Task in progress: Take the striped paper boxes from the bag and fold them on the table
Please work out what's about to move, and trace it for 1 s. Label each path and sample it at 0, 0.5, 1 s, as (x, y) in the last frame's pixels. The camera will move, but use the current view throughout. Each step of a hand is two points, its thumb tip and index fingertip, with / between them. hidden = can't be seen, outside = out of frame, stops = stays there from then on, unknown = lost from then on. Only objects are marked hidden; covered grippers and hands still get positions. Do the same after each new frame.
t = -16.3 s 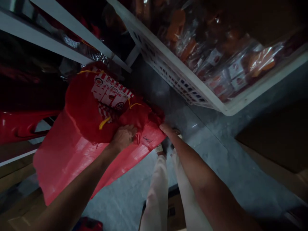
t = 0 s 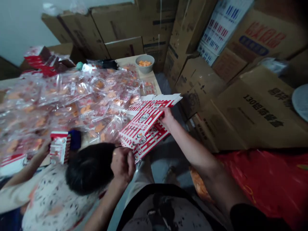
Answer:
stack of flat red-and-white striped paper boxes: (146, 125) (150, 132) (157, 129)
left hand: (135, 151)/(135, 151) (154, 141)/(154, 139) (162, 135)/(158, 131)
right hand: (159, 109)/(159, 109) (163, 123)/(164, 122) (168, 117)/(166, 119)

